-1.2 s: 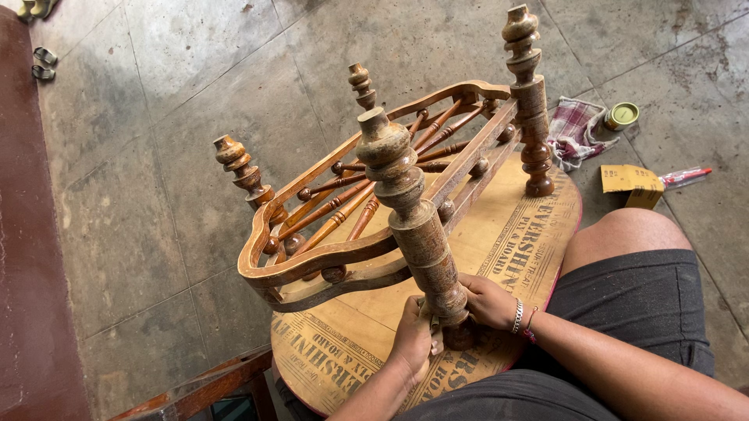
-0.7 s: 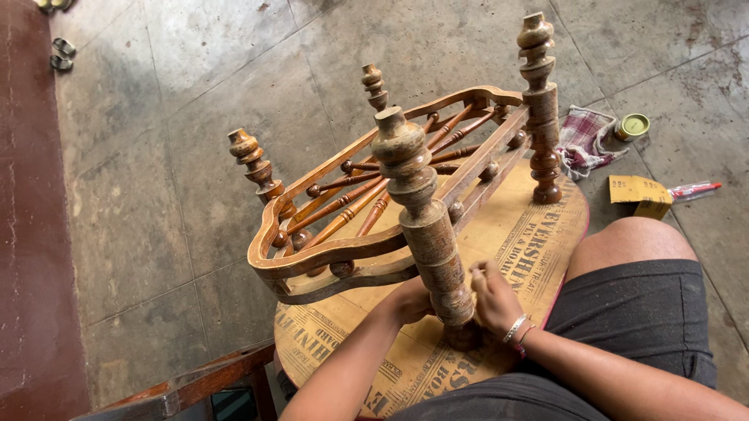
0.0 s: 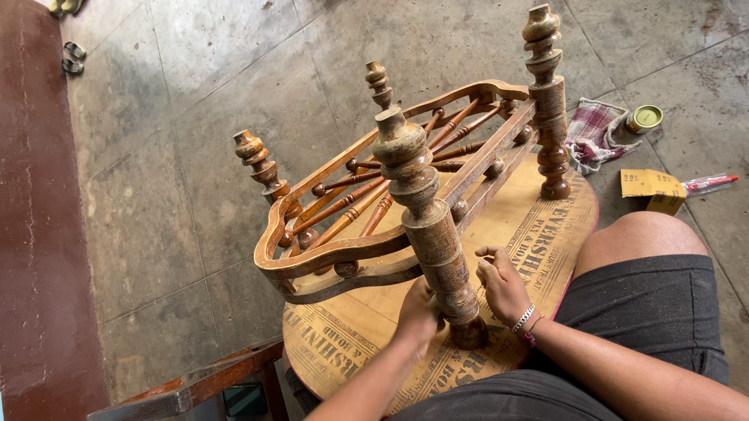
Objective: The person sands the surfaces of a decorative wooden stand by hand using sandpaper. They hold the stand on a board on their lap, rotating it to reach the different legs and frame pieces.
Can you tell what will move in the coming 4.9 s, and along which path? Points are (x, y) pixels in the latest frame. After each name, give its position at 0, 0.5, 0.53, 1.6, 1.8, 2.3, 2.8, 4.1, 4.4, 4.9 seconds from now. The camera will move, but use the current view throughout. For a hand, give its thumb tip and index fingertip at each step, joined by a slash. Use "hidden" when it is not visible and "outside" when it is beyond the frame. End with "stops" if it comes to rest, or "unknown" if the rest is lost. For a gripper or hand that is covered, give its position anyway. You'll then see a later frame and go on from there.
wooden stand with turned legs and oval top: (431, 220) (426, 220) (427, 220) (424, 221) (419, 222) (421, 222) (416, 227) (399, 225) (394, 226) (371, 237)
small folded piece of sandpaper: (439, 318) hidden hidden hidden hidden (423, 323) hidden (476, 289) (429, 303) (449, 328)
left hand: (448, 291)/(445, 292) (443, 293)/(444, 290) (441, 297)/(442, 296) (449, 296)/(451, 289) (457, 293)/(463, 289) (428, 310)/(423, 319) (445, 294)/(447, 290) (471, 293)/(479, 285) (438, 298)/(435, 304) (443, 335)/(436, 330)
right hand: (483, 261)/(478, 254) (485, 258)/(481, 251) (485, 257)/(481, 251) (485, 254)/(480, 248) (483, 254)/(478, 248) (482, 254)/(478, 248) (484, 252)/(480, 250) (494, 251)/(490, 246) (501, 246)/(500, 244) (457, 342)/(452, 328)

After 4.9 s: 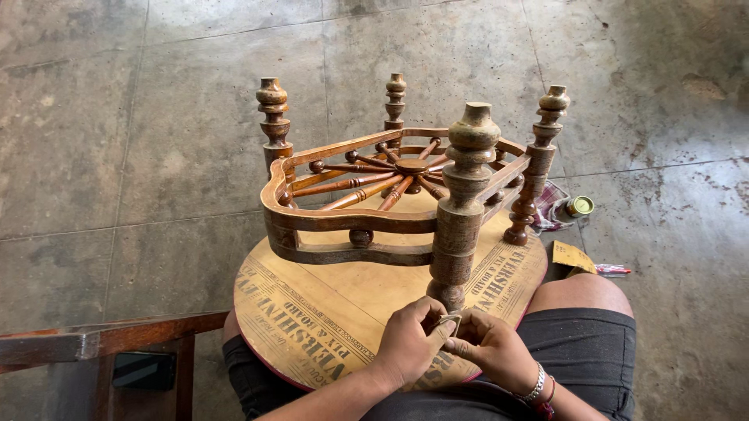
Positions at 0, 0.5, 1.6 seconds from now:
left hand: (452, 326)/(443, 321) (449, 315)/(442, 331) (452, 315)/(461, 285)
right hand: (451, 340)/(445, 327) (461, 328)/(469, 293) (476, 323)/(464, 311)

